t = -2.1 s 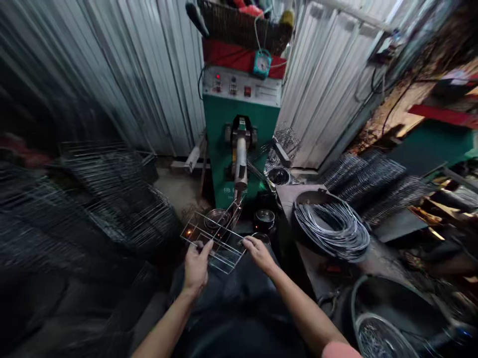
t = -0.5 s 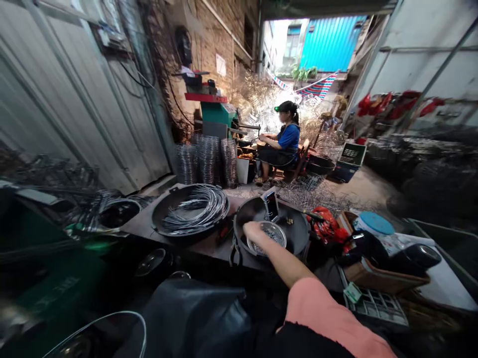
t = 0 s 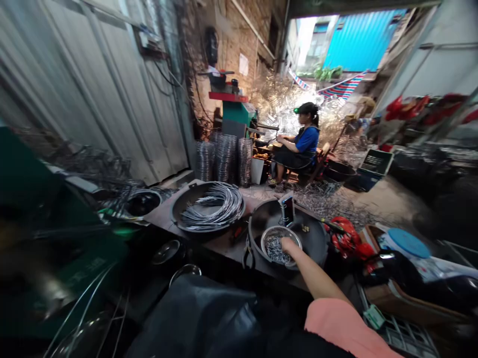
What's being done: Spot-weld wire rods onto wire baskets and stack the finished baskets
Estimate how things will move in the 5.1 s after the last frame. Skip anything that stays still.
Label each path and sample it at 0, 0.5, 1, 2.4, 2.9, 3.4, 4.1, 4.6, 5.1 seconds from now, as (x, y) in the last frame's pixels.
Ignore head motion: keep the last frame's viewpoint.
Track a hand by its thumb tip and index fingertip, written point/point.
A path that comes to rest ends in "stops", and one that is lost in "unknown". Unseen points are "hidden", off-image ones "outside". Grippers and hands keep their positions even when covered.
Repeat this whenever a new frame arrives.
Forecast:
right hand: (280, 246)/(281, 246) (272, 238)/(274, 241) (86, 316)/(110, 315) (58, 300)/(84, 300) (50, 297)/(73, 297) (79, 274)/(82, 280) (81, 280)/(79, 279) (70, 283)/(73, 279) (56, 289)/(62, 285)

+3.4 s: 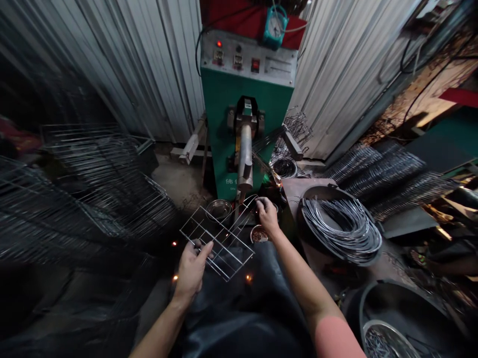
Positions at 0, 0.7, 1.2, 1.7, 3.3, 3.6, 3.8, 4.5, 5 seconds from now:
wire basket with curved handle: (218, 242) (215, 238) (213, 233) (210, 232) hidden hidden hidden hidden hidden
rectangular wire basket: hidden hidden hidden hidden hidden hidden hidden (103, 210) (157, 263)
left hand: (213, 240)/(204, 242) (212, 238)/(201, 239) (208, 235)/(197, 237) (204, 229)/(193, 230) unknown

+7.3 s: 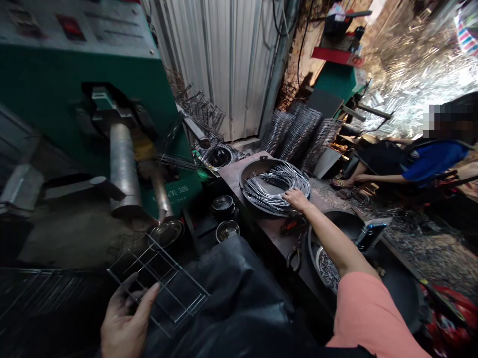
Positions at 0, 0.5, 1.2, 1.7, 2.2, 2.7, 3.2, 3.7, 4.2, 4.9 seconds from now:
rectangular wire basket: (158, 283) (163, 286) (108, 288) (129, 264) (141, 254) (143, 252) (142, 252) (142, 254) (143, 255) (148, 250)
pair of curved wire rods: hidden (268, 182) (251, 215) (185, 228) (186, 214) (185, 212) (183, 211) (183, 210) (190, 214) (184, 214)
left hand: (160, 282)/(138, 273) (160, 284)/(140, 276) (98, 290)/(81, 266) (120, 259)/(113, 242) (134, 247)/(128, 232) (134, 243)/(131, 229) (135, 240)/(132, 227) (135, 238)/(133, 227) (133, 240)/(131, 227) (137, 241)/(130, 229)
right hand: (286, 198)/(284, 199) (265, 176)/(263, 176) (272, 175)/(270, 175) (201, 222)/(201, 220) (199, 211)/(197, 212) (196, 208)/(194, 211) (194, 207)/(193, 210) (193, 206)/(193, 209) (235, 194)/(232, 188) (199, 214)/(196, 214)

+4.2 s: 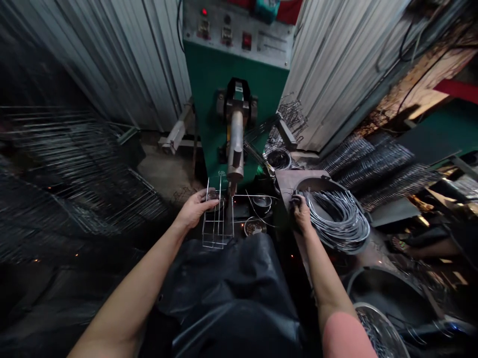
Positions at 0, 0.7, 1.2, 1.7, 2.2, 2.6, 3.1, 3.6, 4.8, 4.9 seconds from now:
rectangular wire basket: (218, 215) (222, 214) (222, 211) (220, 205) (219, 208) (217, 209) (220, 211) (221, 208) (216, 298) (219, 302)
pair of curved wire rods: (258, 202) (253, 200) (246, 199) (244, 193) (244, 192) (242, 192) (245, 191) (243, 195) (275, 196) (278, 200)
left hand: (220, 201)/(217, 191) (222, 203)/(216, 192) (221, 203)/(217, 191) (220, 196)/(215, 186) (220, 193)/(215, 184) (220, 193)/(215, 184) (222, 193)/(217, 183) (217, 199)/(214, 187) (209, 256)/(220, 261) (214, 262)/(224, 266)
right hand: (292, 203)/(291, 196) (263, 205)/(260, 204) (249, 203)/(247, 204) (248, 197)/(246, 198) (247, 193)/(247, 195) (248, 194)/(247, 196) (248, 194)/(248, 196) (246, 199)/(246, 200) (279, 323)/(270, 285) (273, 349)/(260, 331)

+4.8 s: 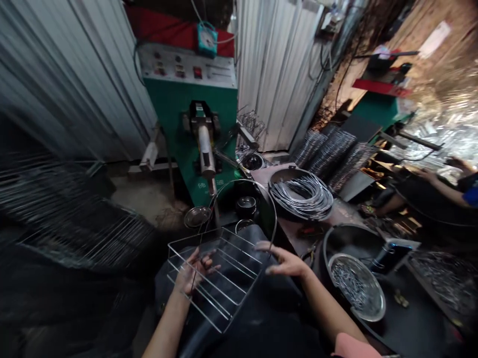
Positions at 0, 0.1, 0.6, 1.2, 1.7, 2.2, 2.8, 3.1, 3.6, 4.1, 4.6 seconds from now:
rectangular wire basket: (215, 275) (219, 278) (223, 236) (203, 225) (209, 214) (211, 212) (211, 208) (211, 208) (211, 208) (212, 210) (208, 205)
pair of curved wire rods: (246, 183) (250, 186) (251, 208) (230, 199) (230, 190) (229, 188) (229, 185) (228, 184) (227, 183) (228, 182) (226, 177)
left hand: (203, 250)/(213, 251) (208, 254)/(218, 254) (202, 248)/(202, 241) (213, 224)/(202, 223) (208, 212)/(198, 216) (209, 209)/(200, 213) (208, 205)/(199, 209) (208, 205)/(199, 209) (208, 201)/(199, 205) (209, 201)/(200, 205) (208, 203)/(201, 209)
right hand: (267, 271)/(256, 249) (265, 290)/(255, 283) (236, 229)/(237, 236) (220, 217)/(219, 220) (224, 190)/(227, 190) (226, 186)/(227, 187) (223, 183)/(226, 185) (221, 184)/(224, 185) (221, 182)/(223, 183) (221, 182)/(224, 184) (219, 183)/(220, 186)

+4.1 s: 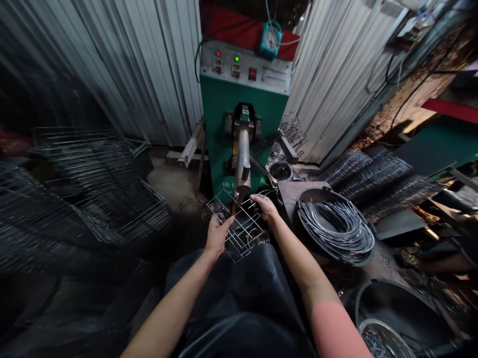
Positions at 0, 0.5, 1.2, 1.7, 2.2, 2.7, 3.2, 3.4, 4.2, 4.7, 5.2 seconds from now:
rectangular wire basket: (235, 225) (232, 218) (229, 215) (229, 216) (228, 218) (225, 251) (225, 298) (215, 293) (238, 326) (231, 320) (234, 320)
pair of curved wire rods: (258, 198) (257, 192) (253, 191) (253, 192) (253, 194) (257, 212) (258, 215) (260, 220) (253, 199) (241, 206) (236, 204)
left hand: (235, 216)/(224, 217) (233, 217)/(224, 221) (228, 211)/(218, 216) (228, 209)/(217, 215) (227, 209)/(217, 213) (216, 242)/(204, 243) (196, 267)/(185, 272) (184, 271)/(179, 266) (230, 212)/(232, 203) (226, 218)/(229, 208) (223, 215)/(228, 206)
right hand: (250, 196)/(252, 198) (249, 197)/(247, 200) (243, 193)/(246, 198) (242, 193)/(242, 196) (242, 192)/(243, 198) (263, 216)/(258, 219) (286, 218)/(286, 203) (291, 225)/(285, 218) (279, 209)/(272, 202) (259, 213)/(255, 207) (255, 211)/(249, 206)

